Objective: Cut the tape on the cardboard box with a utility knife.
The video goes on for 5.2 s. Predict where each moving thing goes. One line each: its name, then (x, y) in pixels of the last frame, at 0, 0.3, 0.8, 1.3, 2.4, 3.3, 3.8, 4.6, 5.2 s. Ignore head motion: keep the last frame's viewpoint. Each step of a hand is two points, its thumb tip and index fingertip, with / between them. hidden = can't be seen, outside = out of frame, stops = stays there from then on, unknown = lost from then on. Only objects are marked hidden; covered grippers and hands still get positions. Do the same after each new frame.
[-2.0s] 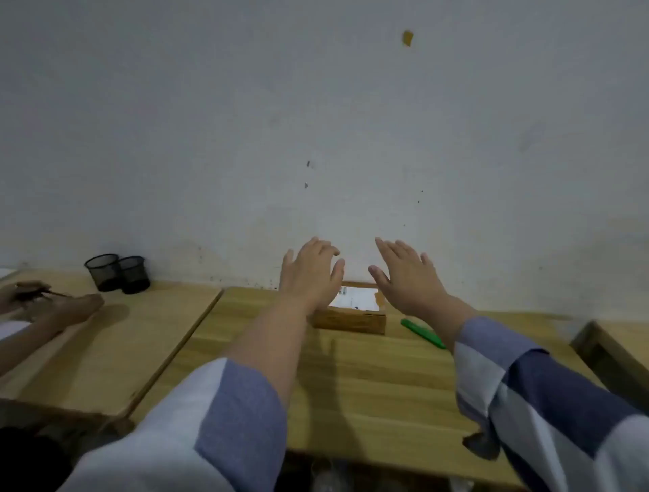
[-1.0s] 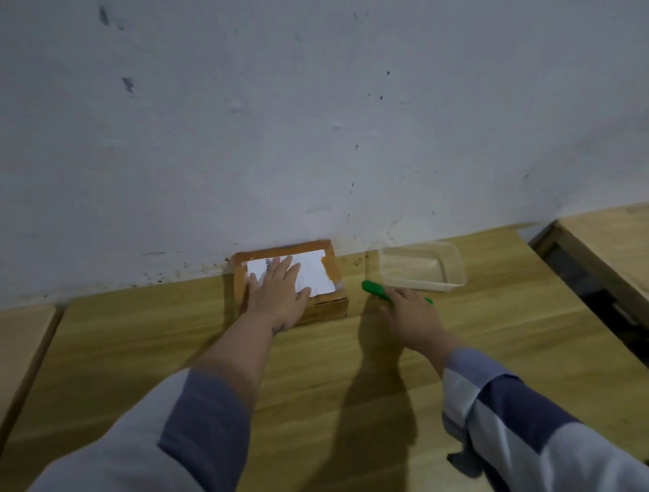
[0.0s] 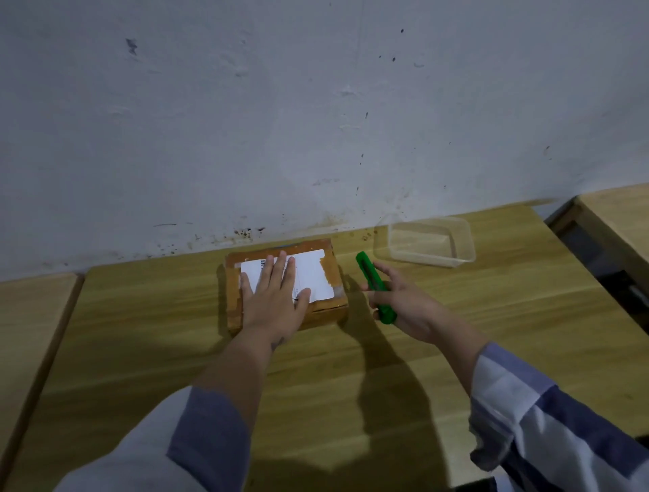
taped cardboard box with white label: (286, 286) (285, 289) (284, 288) (285, 287) (284, 288) (286, 298) (299, 317) (307, 292) (309, 295)
green utility knife: (375, 287) (368, 281) (358, 272) (345, 270) (349, 294) (371, 290) (363, 260) (368, 295) (362, 289)
left hand: (306, 284)/(291, 254) (305, 287)/(289, 256) (307, 287)/(290, 255) (314, 290)/(288, 256) (315, 290)/(288, 256) (321, 300)/(291, 270) (316, 323)/(323, 284) (333, 285)/(314, 252) (334, 287)/(311, 254)
right hand: (368, 296)/(369, 263) (367, 284)/(369, 253) (358, 272)/(356, 253) (350, 286)/(347, 249) (360, 315)/(354, 273) (348, 302)/(377, 274) (344, 284)/(361, 240) (369, 303)/(369, 275) (363, 296)/(363, 270)

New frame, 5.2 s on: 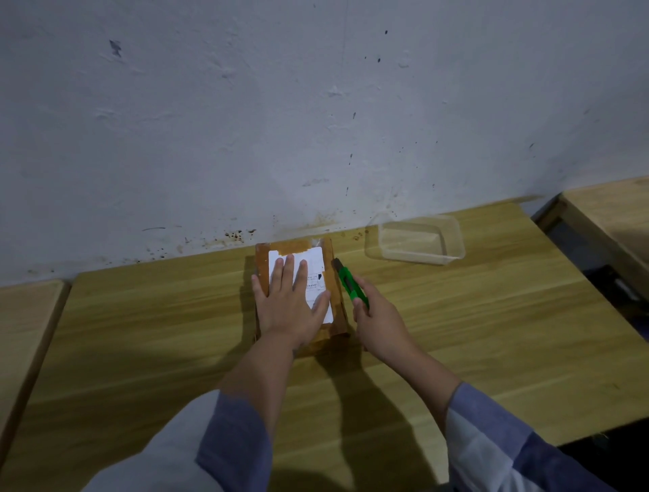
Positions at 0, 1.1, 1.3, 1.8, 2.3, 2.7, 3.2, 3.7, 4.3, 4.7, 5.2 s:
green utility knife: (354, 288) (348, 286) (350, 295) (353, 311) (356, 329) (363, 334) (351, 300) (348, 295) (347, 299) (349, 309) (345, 307)
left hand: (326, 287)/(303, 255) (326, 287)/(303, 256) (326, 287)/(302, 256) (327, 288)/(302, 256) (329, 289)/(303, 257) (331, 292)/(301, 259) (333, 310)/(312, 272) (336, 318)/(312, 273) (338, 317)/(310, 273) (335, 316)/(311, 274) (332, 313)/(311, 274)
right hand: (355, 295)/(354, 269) (353, 300)/(351, 267) (357, 308)/(352, 275) (360, 325)/(357, 289) (362, 347)/(357, 307) (367, 349)/(362, 308) (355, 311)/(355, 281) (351, 304)/(352, 278) (354, 307)/(349, 280) (356, 321)/(352, 290) (351, 319)/(348, 287)

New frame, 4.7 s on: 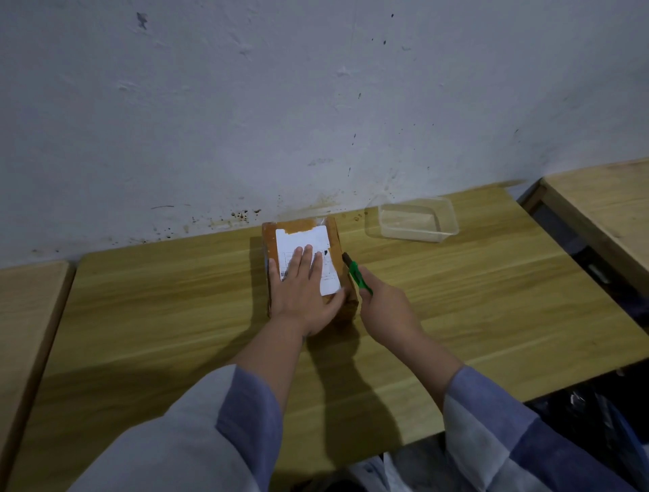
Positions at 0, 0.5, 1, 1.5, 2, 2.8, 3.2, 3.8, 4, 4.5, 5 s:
taped cardboard box with white label: (309, 271) (308, 272) (306, 271) (306, 272) (305, 264) (317, 247) (314, 248) (308, 252) stops
green utility knife: (358, 276) (353, 274) (352, 288) (377, 292) (368, 259) (403, 274) (393, 276) (382, 291) (380, 290) (372, 287) (369, 289)
left hand: (344, 284)/(319, 247) (340, 282)/(318, 248) (337, 281)/(315, 249) (331, 281)/(320, 254) (320, 308)/(307, 261) (347, 281)/(323, 247) (346, 285)/(329, 250) (336, 290)/(325, 255) stops
right hand: (365, 286)/(359, 259) (360, 284)/(356, 257) (357, 301)/(356, 272) (364, 301)/(381, 268) (357, 273)/(376, 243) (406, 284)/(402, 259) (394, 283)/(395, 260) (385, 298)/(386, 274) (383, 296)/(385, 274) (374, 295)/(375, 276) (371, 298)/(373, 280)

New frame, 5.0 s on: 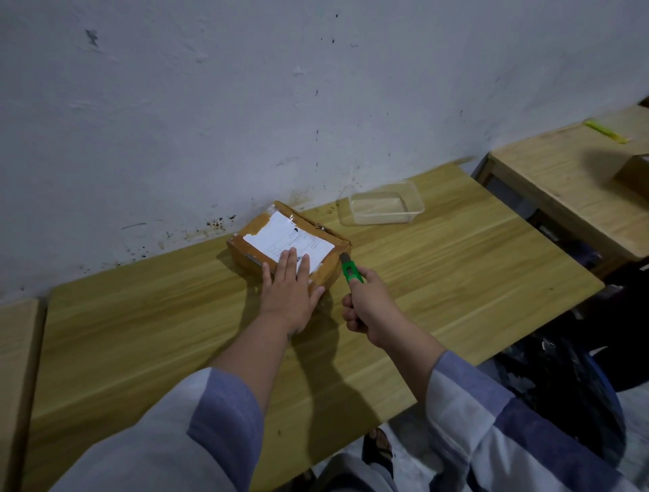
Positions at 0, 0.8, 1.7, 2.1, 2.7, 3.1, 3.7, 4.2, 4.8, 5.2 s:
taped cardboard box with white label: (289, 250) (289, 251) (299, 268) (301, 264) stops
green utility knife: (353, 273) (347, 282) (369, 244) (359, 229) (348, 211) (340, 208) (357, 211) (374, 250) (370, 254) (365, 250)
left hand: (321, 282)/(305, 250) (321, 283)/(304, 251) (337, 263)/(327, 240) (334, 247)/(321, 225) (332, 244)/(317, 217) (333, 246)/(317, 217) (344, 243)/(320, 224) (345, 243)/(320, 224) (345, 242)/(320, 222) (347, 249)/(338, 223)
right hand: (357, 280)/(355, 264) (350, 289)/(349, 270) (351, 260)/(381, 230) (347, 247)/(366, 214) (344, 224)/(347, 223) (342, 222)/(344, 227) (348, 222)/(345, 227) (380, 253)/(373, 242) (376, 258)/(367, 237) (371, 259)/(364, 236)

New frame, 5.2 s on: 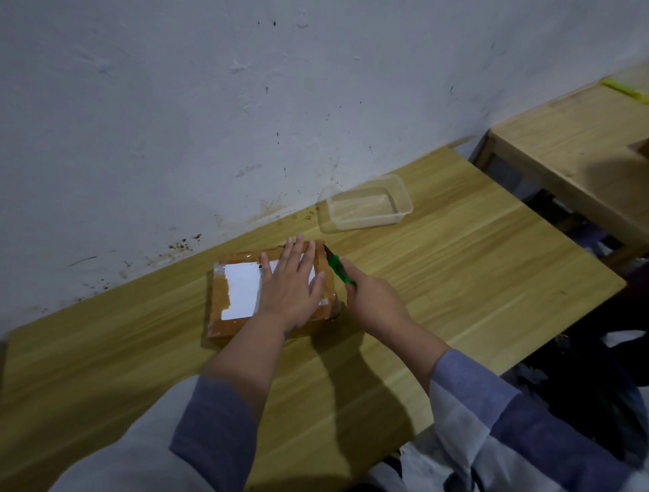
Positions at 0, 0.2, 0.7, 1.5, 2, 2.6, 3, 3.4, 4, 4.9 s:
green utility knife: (341, 270) (340, 269) (339, 276) (352, 293) (344, 283) (336, 270) (337, 272) (346, 274) (355, 278) (365, 287)
left hand: (321, 267)/(311, 237) (318, 266)/(310, 238) (315, 265)/(310, 239) (321, 267)/(310, 239) (319, 269)/(308, 241) (318, 269)/(307, 242) (320, 271)/(309, 243) (321, 272)/(308, 243) (335, 281)/(309, 243) (319, 258)/(315, 246)
right hand: (348, 281)/(340, 252) (347, 280)/(340, 251) (346, 289)/(344, 258) (356, 305)/(354, 271) (351, 296)/(345, 263) (339, 291)/(331, 261) (344, 283)/(333, 256) (360, 277)/(340, 254) (365, 281)/(347, 259) (362, 282)/(349, 266)

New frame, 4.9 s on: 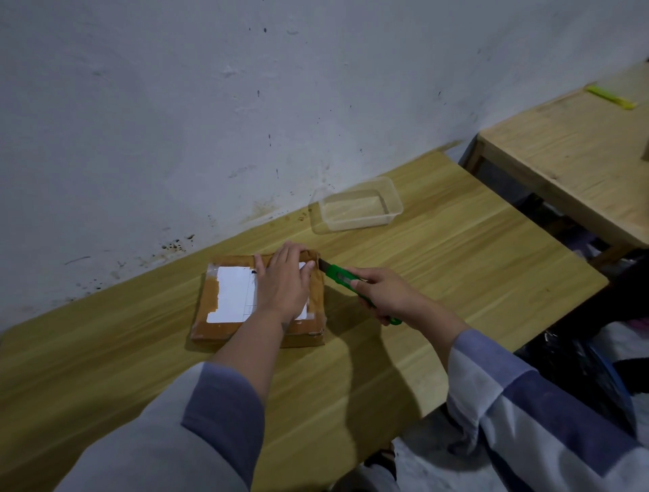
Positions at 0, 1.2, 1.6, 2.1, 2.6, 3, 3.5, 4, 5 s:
taped cardboard box with white label: (260, 298) (259, 298) (260, 300) (260, 301) (259, 301) (259, 300) (257, 299) (257, 300) (240, 301)
green utility knife: (355, 285) (352, 293) (355, 304) (358, 314) (359, 325) (367, 336) (360, 335) (360, 340) (339, 335)
left hand: (310, 256)/(307, 246) (317, 259)/(310, 250) (319, 260)/(313, 239) (319, 262)/(316, 240) (318, 262)/(314, 239) (318, 263)/(313, 239) (316, 263)/(310, 238) (317, 264)/(311, 237) (295, 293)/(293, 264)
right hand: (352, 280)/(340, 264) (353, 289)/(333, 273) (353, 300)/(336, 284) (360, 308)/(342, 291) (357, 317)/(342, 299) (365, 333)/(349, 311) (358, 331)/(341, 310) (356, 339)/(343, 314) (335, 331)/(325, 308)

